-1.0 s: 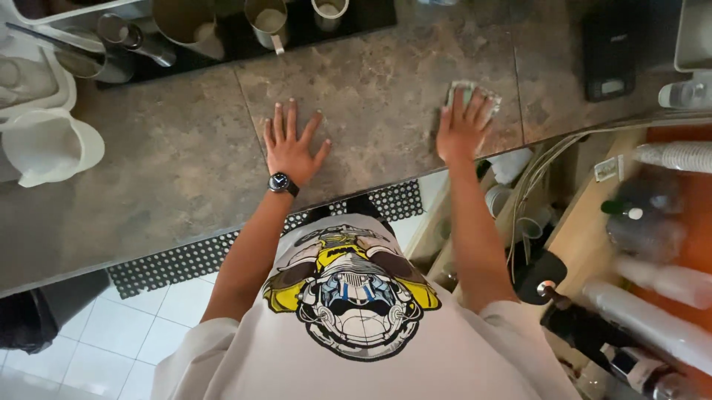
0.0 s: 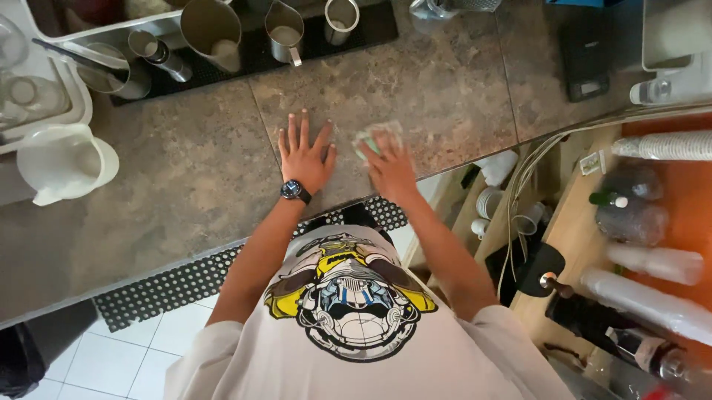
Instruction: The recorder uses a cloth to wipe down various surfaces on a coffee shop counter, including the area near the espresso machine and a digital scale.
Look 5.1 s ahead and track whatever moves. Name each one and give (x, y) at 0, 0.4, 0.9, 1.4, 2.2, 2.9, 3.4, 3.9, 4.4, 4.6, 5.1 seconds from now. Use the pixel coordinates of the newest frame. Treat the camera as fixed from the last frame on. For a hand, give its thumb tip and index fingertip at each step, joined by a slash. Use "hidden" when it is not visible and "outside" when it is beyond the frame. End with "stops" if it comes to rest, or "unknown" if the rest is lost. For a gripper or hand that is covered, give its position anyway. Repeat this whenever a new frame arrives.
green and white checked cloth: (378, 143) (420, 104) (467, 108) (432, 131) (469, 128) (451, 126) (402, 132) (536, 82) (473, 99) (491, 81) (441, 87)
left hand: (333, 145)/(331, 120) (333, 145)/(330, 121) (337, 144)/(332, 121) (343, 143)/(337, 125) (345, 143)/(338, 122) (348, 140)/(342, 119) (352, 142)/(344, 117) (355, 139)/(349, 116) (353, 140)/(348, 116) (352, 133)/(338, 117) (441, 104)/(433, 77)
right hand: (372, 155)/(363, 135) (397, 116)/(403, 111) (438, 110)/(455, 89) (412, 151)/(415, 133) (448, 136)/(452, 116) (425, 139)/(437, 123) (396, 147)/(395, 130) (504, 87)/(515, 68) (458, 115)/(455, 102) (473, 90)/(473, 69) (502, 84)/(516, 65)

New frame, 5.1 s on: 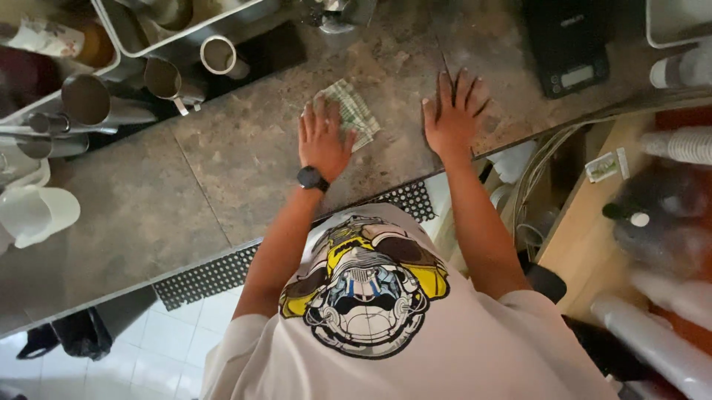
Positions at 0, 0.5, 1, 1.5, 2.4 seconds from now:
green and white checked cloth: (347, 112) (351, 125) (356, 130) (363, 125) (346, 130)
left hand: (350, 130)/(333, 102) (329, 138)/(330, 127) (340, 141)/(348, 137) (346, 124)/(347, 104) (376, 143)/(369, 111)
right hand: (426, 98)/(444, 72) (427, 99)/(441, 76) (369, 143)/(374, 131) (380, 127)/(386, 111) (468, 92)/(496, 71)

